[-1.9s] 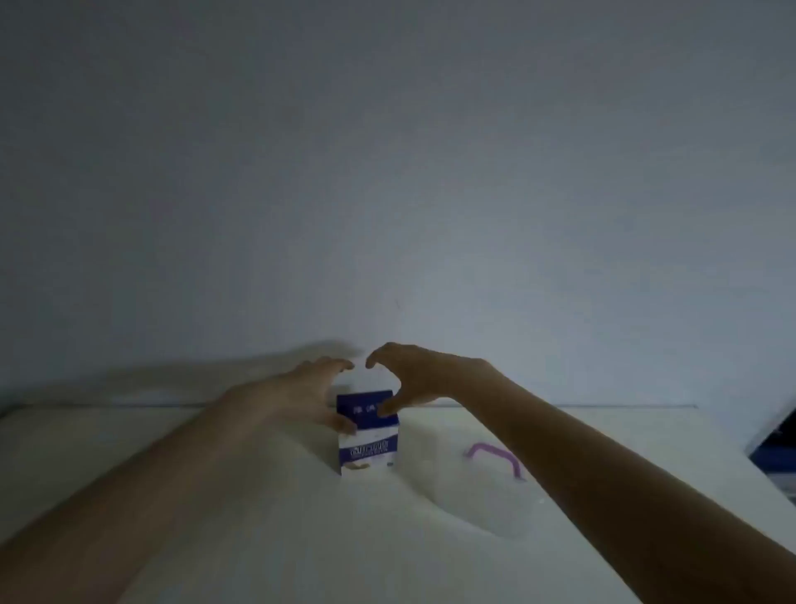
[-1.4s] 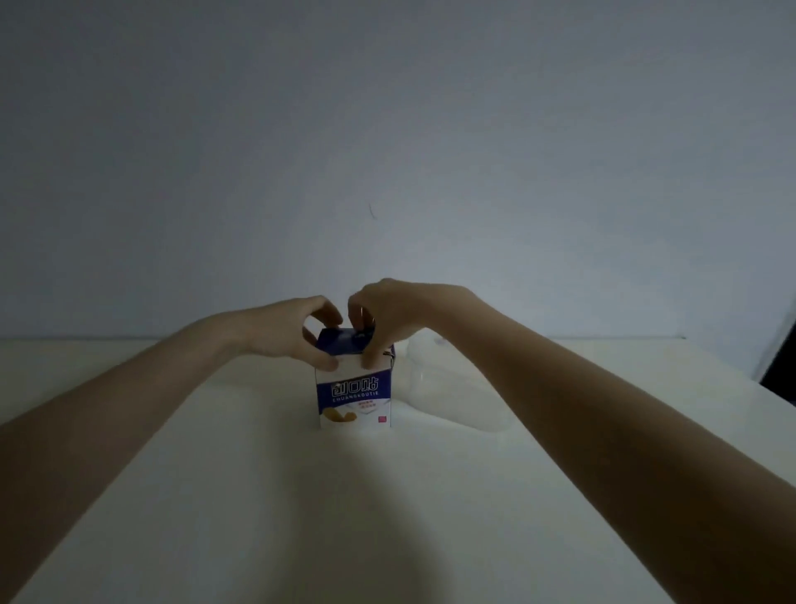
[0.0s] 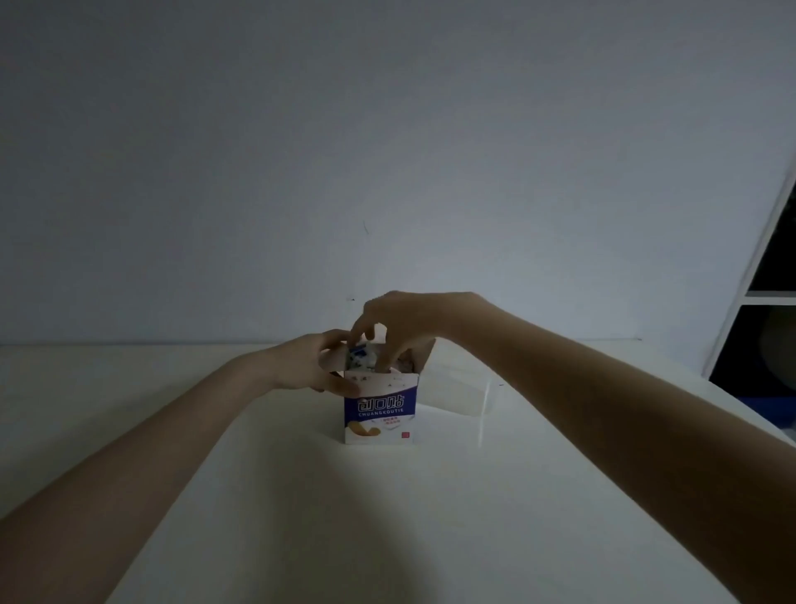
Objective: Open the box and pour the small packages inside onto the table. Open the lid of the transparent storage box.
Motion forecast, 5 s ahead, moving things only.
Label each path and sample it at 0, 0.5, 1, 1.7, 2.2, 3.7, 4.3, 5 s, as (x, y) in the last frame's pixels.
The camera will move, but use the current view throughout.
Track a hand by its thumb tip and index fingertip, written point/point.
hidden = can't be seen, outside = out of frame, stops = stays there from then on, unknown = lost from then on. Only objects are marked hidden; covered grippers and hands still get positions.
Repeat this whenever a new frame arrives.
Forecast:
blue and white cardboard bandage box: (379, 403) (350, 391) (283, 345) (352, 312) (298, 320) (286, 353) stops
pile of small bandage packets: (364, 357) (344, 341) (369, 327) (371, 423) stops
left hand: (360, 392)/(363, 343) (338, 375)/(344, 332) (290, 341)/(277, 287) (325, 360)/(354, 287) (284, 365)/(304, 293) (400, 348)/(405, 302) (430, 366)/(411, 312) (382, 371)/(405, 365)
right hand: (376, 368)/(351, 341) (346, 347)/(354, 349) (358, 303)/(358, 296) (314, 372)/(325, 336) (375, 353)/(343, 347) (430, 383)/(414, 321) (455, 297)/(448, 281) (469, 376)/(471, 373)

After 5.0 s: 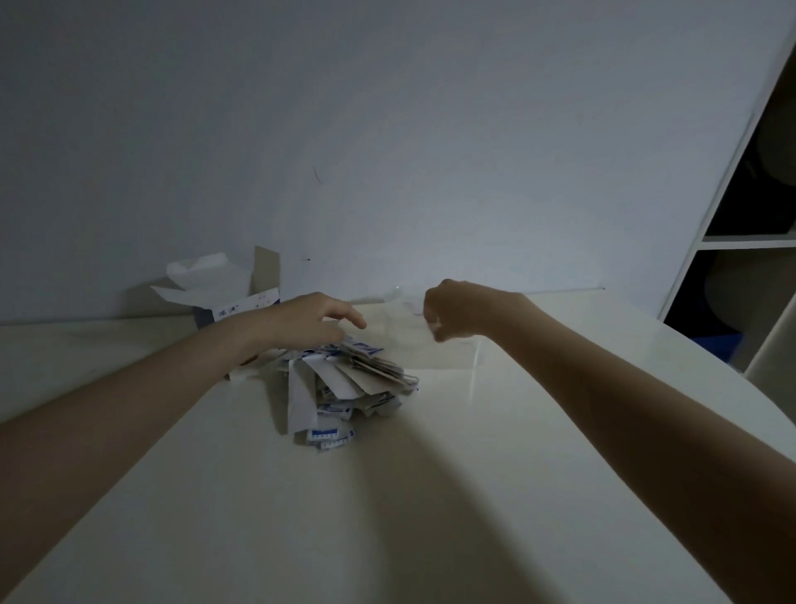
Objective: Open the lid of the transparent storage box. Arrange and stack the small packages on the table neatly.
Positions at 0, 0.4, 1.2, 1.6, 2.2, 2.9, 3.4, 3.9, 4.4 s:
stack of blue and white bandage packets: hidden hidden hidden (398, 367) (425, 321) (417, 308) (396, 342) (452, 371) (428, 368)
left hand: (345, 335)/(370, 328) (340, 398)/(340, 359) (376, 389)/(391, 358) (377, 391)/(395, 360) (368, 357)/(372, 348) (372, 321)/(363, 326) (361, 331)/(370, 326) (402, 409)/(396, 397) (401, 363)/(402, 348)
right hand: (440, 335)/(442, 332) (353, 378)/(361, 380) (398, 376)/(402, 361) (410, 372)/(404, 368) (441, 312)/(449, 313) (431, 299)/(445, 284) (393, 336)/(380, 322) (442, 359)/(455, 370) (429, 361)/(424, 357)

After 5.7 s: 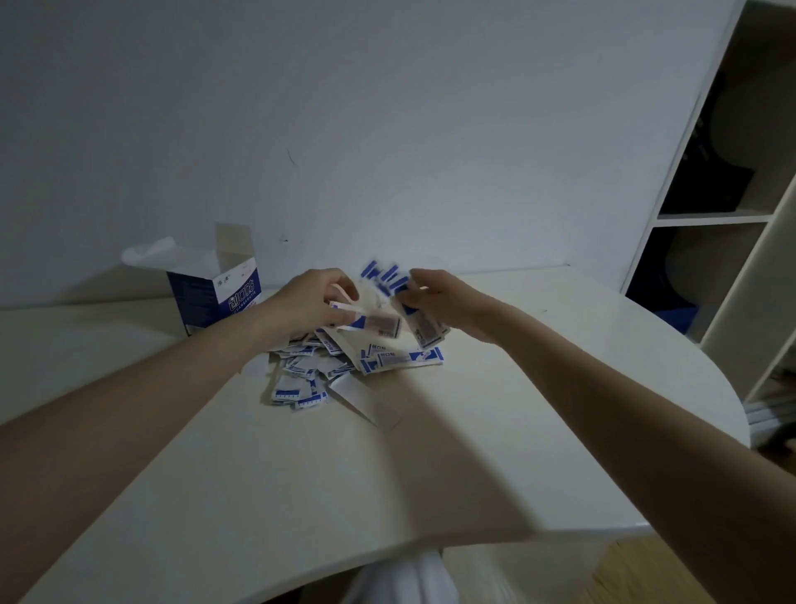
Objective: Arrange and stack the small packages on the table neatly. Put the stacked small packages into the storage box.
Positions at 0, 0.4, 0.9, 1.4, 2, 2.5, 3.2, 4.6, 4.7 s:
transparent storage box with purple-handled lid: (411, 302) (411, 302) (411, 302) (411, 302) (411, 302) (411, 302) (411, 302) (439, 314) (437, 309)
stack of blue and white bandage packets: (407, 303) (429, 317) (430, 319) (417, 313) (432, 310) (454, 363) (458, 358) (484, 270) (475, 259)
left hand: (359, 318)/(357, 302) (401, 361)/(392, 339) (382, 327)/(355, 329) (394, 344)/(370, 337) (398, 308)/(383, 286) (431, 367)/(422, 351) (422, 355)/(419, 360) (450, 295)/(443, 285) (460, 302)/(443, 311)
right hand: (400, 294)/(405, 307) (442, 316)/(439, 314) (423, 316)/(411, 322) (409, 309)/(407, 311) (444, 302)/(433, 301) (465, 370)/(471, 361) (475, 345)/(484, 356) (489, 267)/(490, 276) (482, 255)/(479, 262)

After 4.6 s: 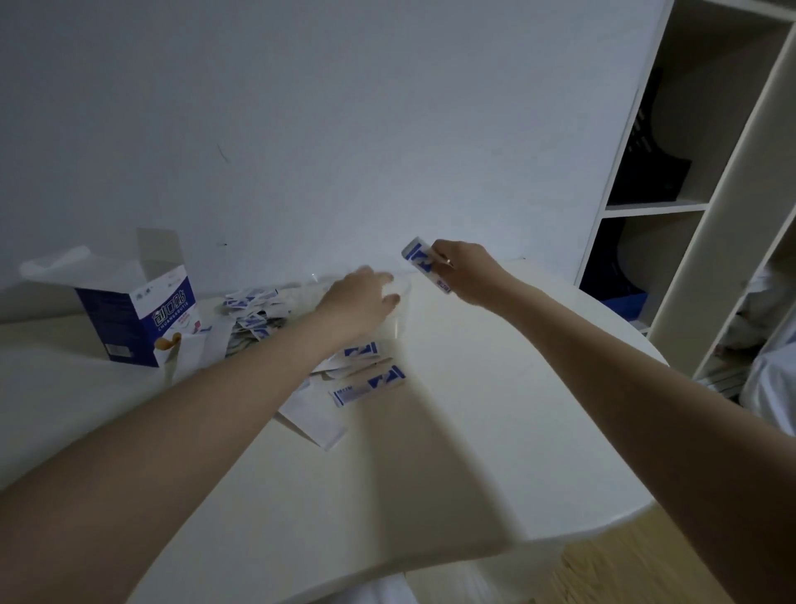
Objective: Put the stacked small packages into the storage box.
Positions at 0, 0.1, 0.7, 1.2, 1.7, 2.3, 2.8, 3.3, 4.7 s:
transparent storage box with purple-handled lid: (373, 314) (374, 311) (409, 305) (414, 294) (423, 295) (413, 287) stops
stack of blue and white bandage packets: (427, 264) (419, 253) (411, 303) (418, 308) stops
stack of blue and white bandage packets: hidden hidden hidden hidden hidden hidden (365, 351) (360, 273) (405, 350)
left hand: (397, 292)/(391, 281) (407, 298)/(393, 308) (383, 292)/(385, 298) (398, 294)/(392, 285) (407, 310)/(404, 296) (351, 298)/(350, 288) (327, 362)/(324, 345) (335, 308)/(321, 312) (375, 389)/(363, 375)
right hand: (435, 260)/(436, 270) (427, 249)/(426, 255) (416, 302)/(400, 306) (409, 297)/(412, 304) (411, 295)/(430, 308) (357, 297)/(364, 303) (363, 359)/(356, 347) (339, 263)/(354, 271) (401, 343)/(410, 354)

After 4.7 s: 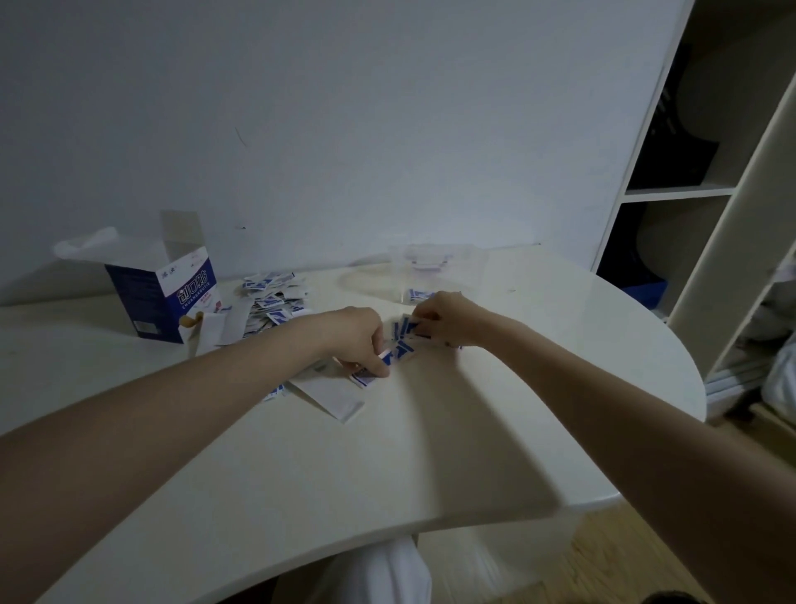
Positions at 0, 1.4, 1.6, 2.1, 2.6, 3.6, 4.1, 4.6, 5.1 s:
stack of blue and white bandage packets: (420, 334) (416, 312) (416, 330) (383, 282) (382, 321) (368, 309) (387, 322) (377, 341) (374, 326)
left hand: (391, 371)/(378, 357) (356, 357)/(362, 355) (361, 342)/(366, 327) (356, 295)/(354, 308) (359, 300)/(364, 298) (341, 293)/(353, 287) (347, 346)/(348, 337) (336, 341)/(349, 326) (358, 319)/(364, 315)
right hand: (416, 327)/(425, 338) (404, 302)/(402, 300) (407, 323)/(402, 326) (374, 274)/(373, 278) (375, 315)/(365, 311) (362, 291)/(359, 284) (399, 318)/(398, 321) (367, 340)/(369, 335) (376, 326)/(377, 319)

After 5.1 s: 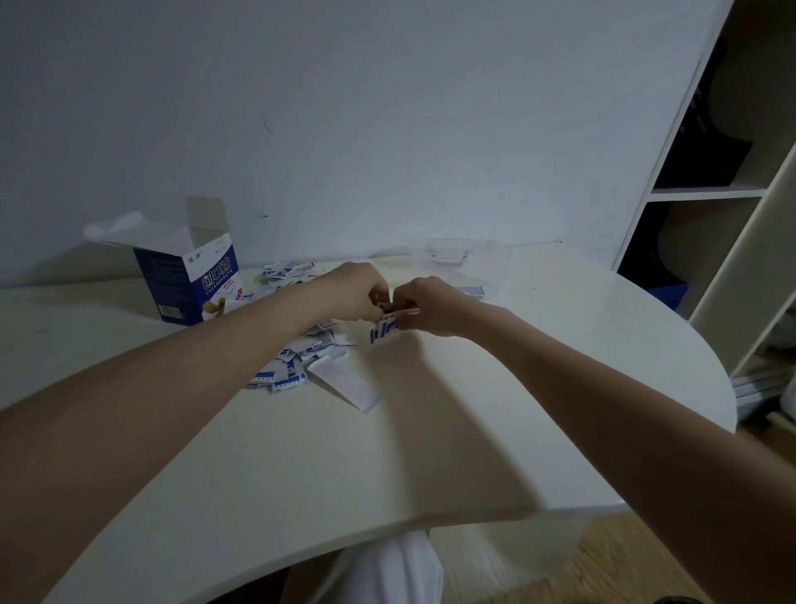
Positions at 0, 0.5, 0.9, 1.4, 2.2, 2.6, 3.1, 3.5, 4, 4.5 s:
stack of blue and white bandage packets: (396, 320) (389, 318) (408, 290) (353, 291) (412, 317) (411, 302) (453, 253) (454, 272) stops
left hand: (381, 312)/(386, 308) (351, 392)/(357, 375) (358, 335)/(337, 326) (338, 294)/(352, 274) (389, 323)/(387, 316) (385, 305)/(376, 307) (434, 249)/(423, 239) (435, 247)/(436, 248) (435, 267)/(440, 263) (442, 232)/(439, 239)
right hand: (398, 320)/(399, 313) (405, 315)/(406, 326) (407, 282)/(396, 288) (361, 280)/(357, 275) (431, 325)/(430, 311) (440, 299)/(436, 303) (473, 249)/(474, 242) (481, 268)/(481, 251) (472, 263)/(476, 258) (471, 239)/(474, 250)

